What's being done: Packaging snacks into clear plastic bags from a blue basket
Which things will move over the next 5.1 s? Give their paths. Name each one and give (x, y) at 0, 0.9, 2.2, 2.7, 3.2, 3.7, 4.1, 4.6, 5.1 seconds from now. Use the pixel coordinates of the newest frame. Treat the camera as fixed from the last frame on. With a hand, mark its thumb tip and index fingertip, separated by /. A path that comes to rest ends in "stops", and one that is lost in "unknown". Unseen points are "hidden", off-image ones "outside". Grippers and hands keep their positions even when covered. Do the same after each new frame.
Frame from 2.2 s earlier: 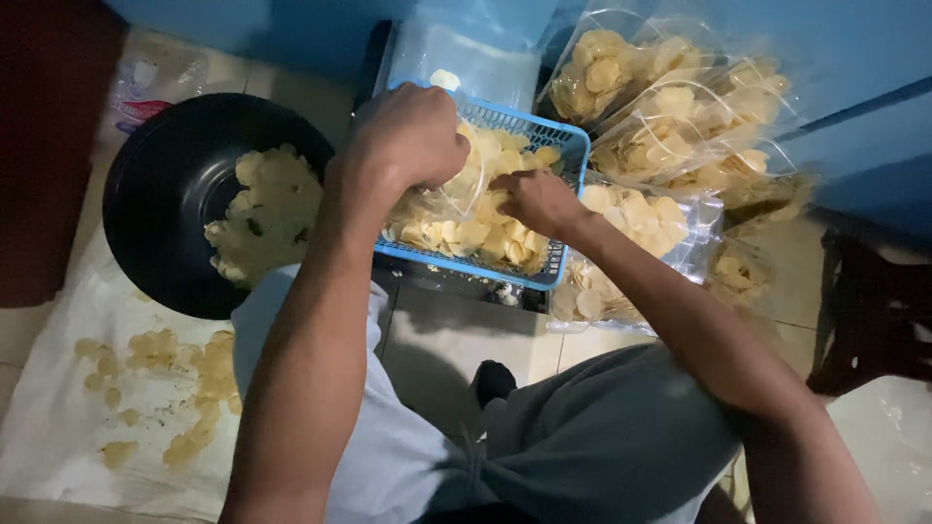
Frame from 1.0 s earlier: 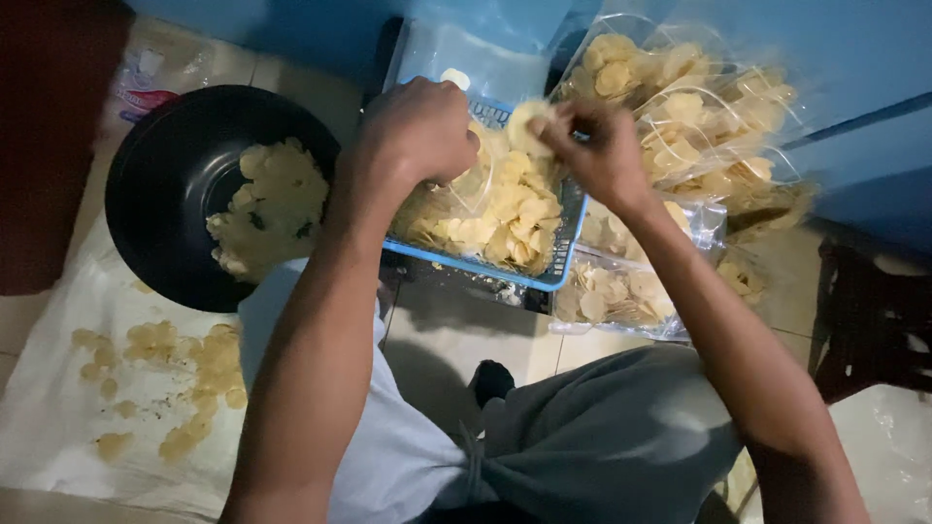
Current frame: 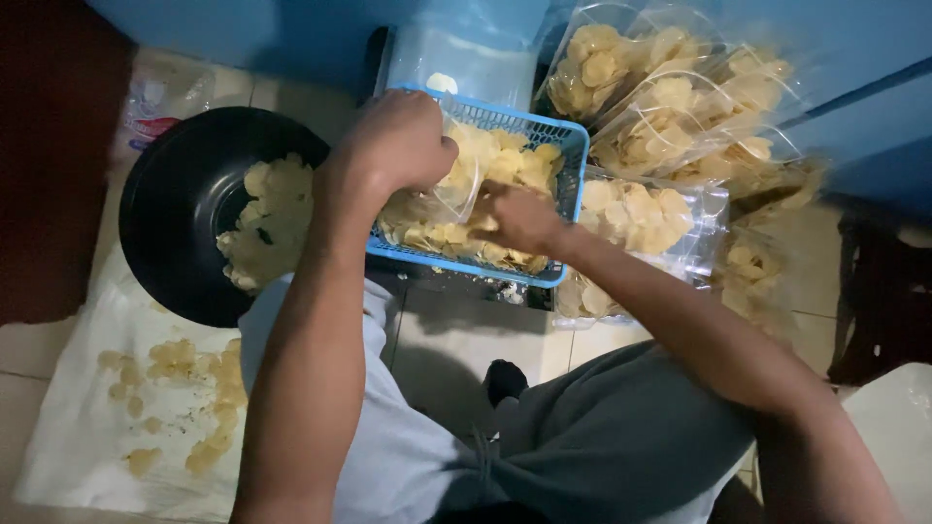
small bunch of yellow chips: hidden hidden hidden hidden hidden (538, 87) (460, 147) hidden hidden
right hand: (464, 236)/(474, 220) (564, 159)/(564, 157) (546, 172)/(546, 180) (539, 169)/(538, 156) (543, 167)/(553, 184) (526, 86)/(526, 92) (476, 136)/(477, 151) (544, 174)/(541, 178) (518, 191)/(518, 189)

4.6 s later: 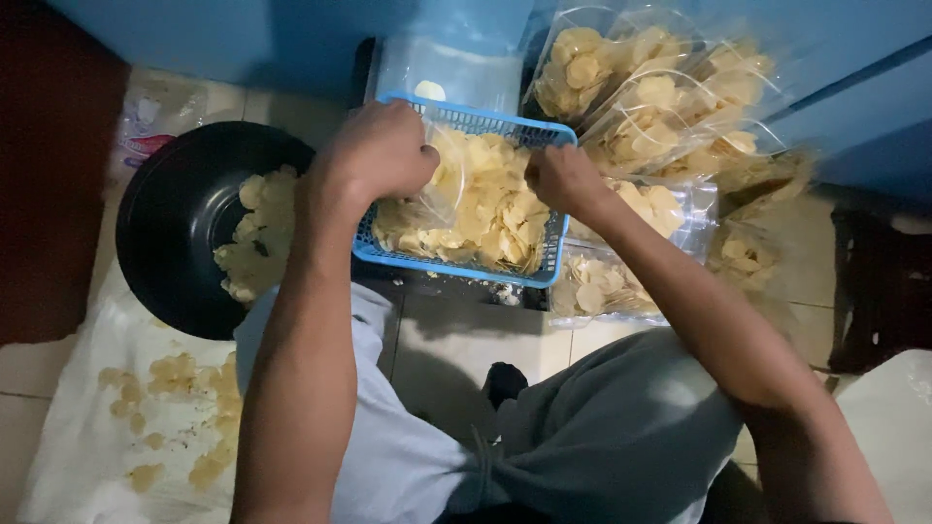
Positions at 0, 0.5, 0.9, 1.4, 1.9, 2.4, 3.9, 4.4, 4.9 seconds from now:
clear zip bag of chips: (430, 189) (431, 188) (428, 190) (431, 188) (428, 188) (431, 185) (432, 187) (435, 186) (442, 171)
small bunch of yellow chips: hidden hidden hidden hidden hidden hidden (505, 91) (455, 147) hidden
left hand: (426, 153)/(400, 157) (427, 149)/(389, 160) (425, 148)/(394, 165) (424, 149)/(391, 165) (415, 151)/(393, 161) (426, 148)/(404, 146) (424, 147)/(402, 153) (433, 151)/(407, 172) (443, 116)/(405, 141)
right hand: (535, 173)/(532, 178) (510, 192)/(510, 189) (530, 160)/(537, 173) (504, 198)/(501, 194) (507, 152)/(519, 164) (480, 152)/(491, 142) (511, 83)/(499, 97) (469, 157)/(463, 152) (514, 96)/(506, 103)

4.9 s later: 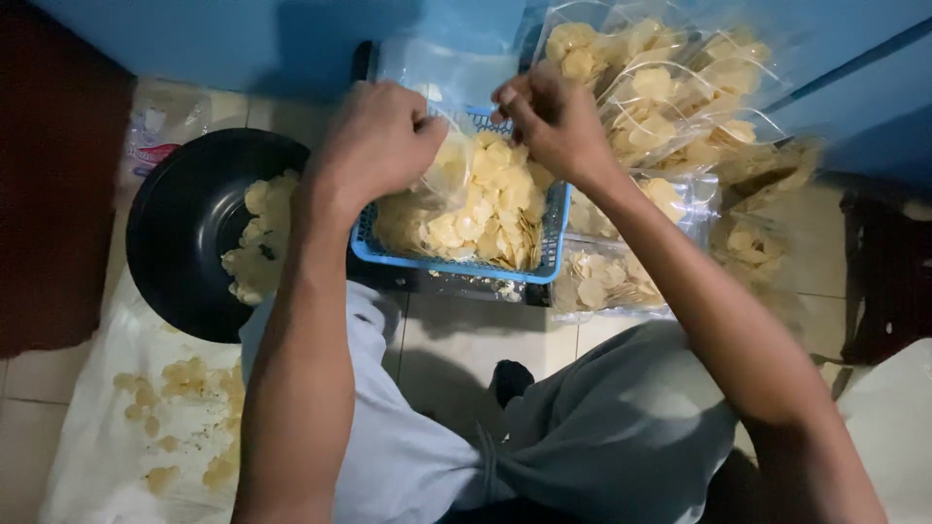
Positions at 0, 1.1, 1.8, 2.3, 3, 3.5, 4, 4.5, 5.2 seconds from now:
left hand: (436, 118)/(399, 144) (417, 130)/(396, 145) (417, 135)/(383, 163) (422, 141)/(393, 153) (424, 138)/(390, 161) (421, 142)/(393, 143) (417, 140)/(390, 156) (419, 142)/(389, 159) (425, 143)/(394, 165)
right hand: (506, 95)/(498, 103) (487, 237)/(478, 167) (517, 167)/(512, 173) (503, 212)/(513, 190) (530, 178)/(525, 173) (506, 219)/(511, 201) (528, 192)/(525, 187) (515, 199)/(496, 184) (537, 174)/(539, 179)

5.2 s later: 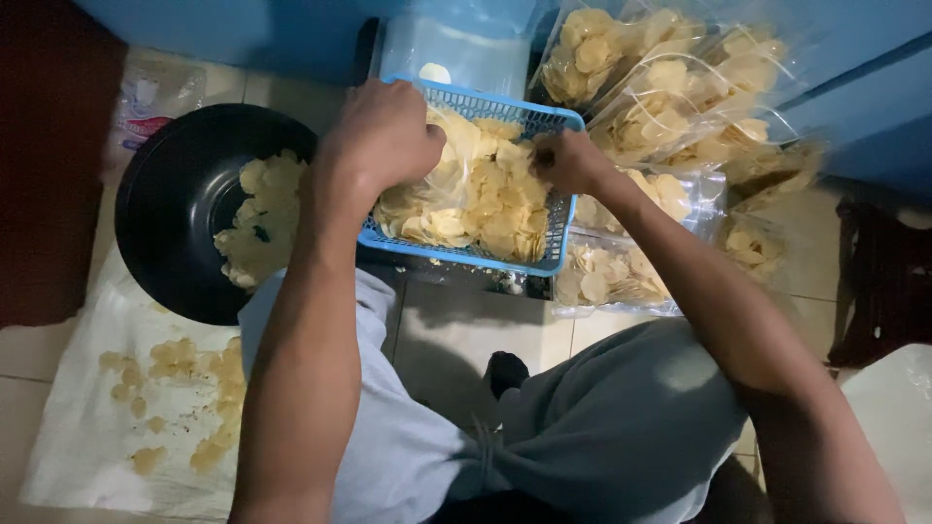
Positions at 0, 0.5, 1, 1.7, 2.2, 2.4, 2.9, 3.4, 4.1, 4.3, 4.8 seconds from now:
small bunch of yellow chips: hidden hidden hidden hidden hidden (516, 136) (470, 122) (450, 138) hidden hidden hidden
right hand: (543, 166)/(546, 170) (530, 171)/(543, 162) (561, 156)/(557, 162) (509, 166)/(499, 148) (506, 165)/(511, 156) (520, 144)/(526, 123) (464, 121)/(484, 95) (467, 154)/(448, 153) (498, 249)/(475, 167) (489, 232)/(472, 178) (534, 256)/(500, 154)

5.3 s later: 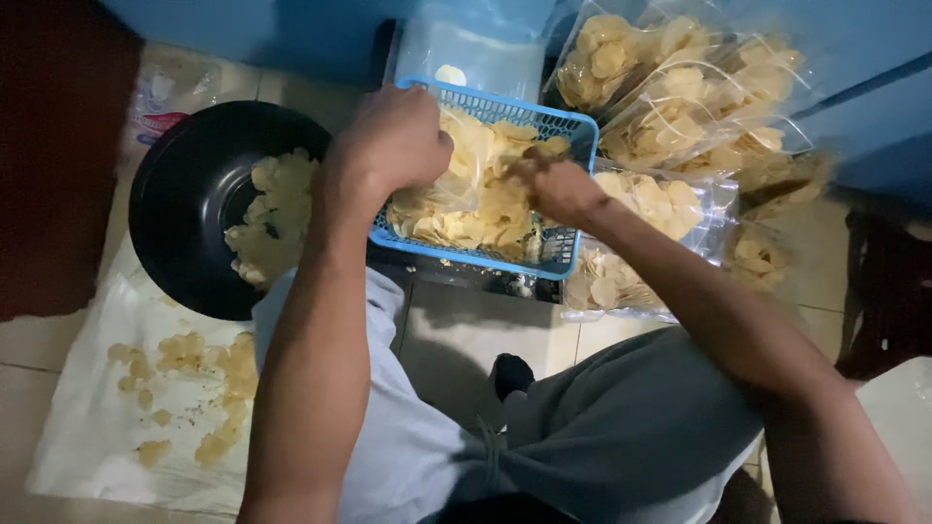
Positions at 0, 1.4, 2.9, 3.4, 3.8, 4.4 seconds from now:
right hand: (533, 196)/(502, 171) (532, 183)/(530, 156) (538, 173)/(521, 146) (544, 158)/(547, 165) (521, 175)/(510, 168) (518, 174)/(518, 182)

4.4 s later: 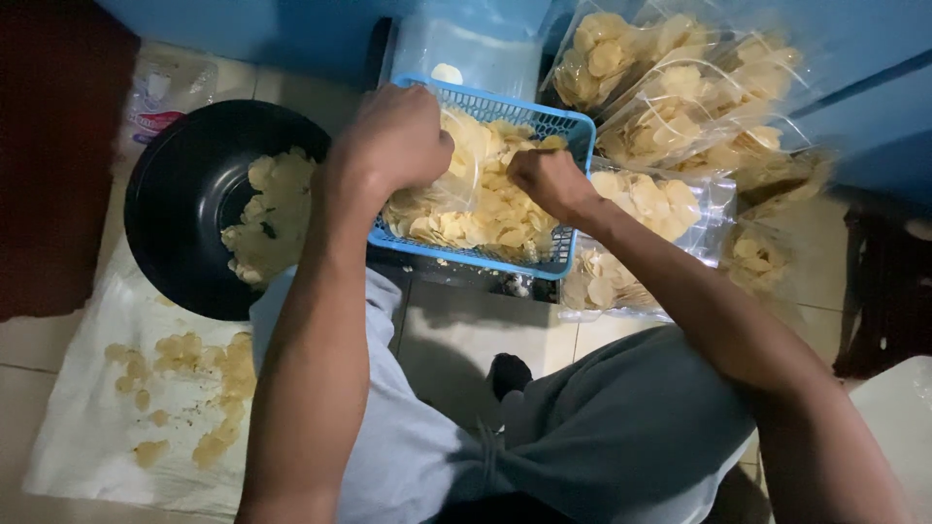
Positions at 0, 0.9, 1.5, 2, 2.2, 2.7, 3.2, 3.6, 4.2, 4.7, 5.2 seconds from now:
small bunch of yellow chips: hidden hidden (518, 171) (486, 122) (476, 130) (464, 138) hidden hidden hidden hidden hidden
left hand: (435, 134)/(408, 145) (436, 135)/(410, 146) (434, 133)/(408, 144) (444, 140)/(414, 160) (437, 148)/(425, 146) (421, 152)/(412, 149) (436, 137)/(410, 143) stops
right hand: (517, 173)/(516, 181) (505, 184)/(503, 161) (517, 172)/(514, 170) (491, 115)/(500, 95) (486, 128)/(487, 108) (498, 119)/(472, 116) (542, 183)/(538, 187) (487, 248)/(494, 192) (527, 158)/(512, 148) (562, 175)/(560, 178) (526, 187)/(534, 183)

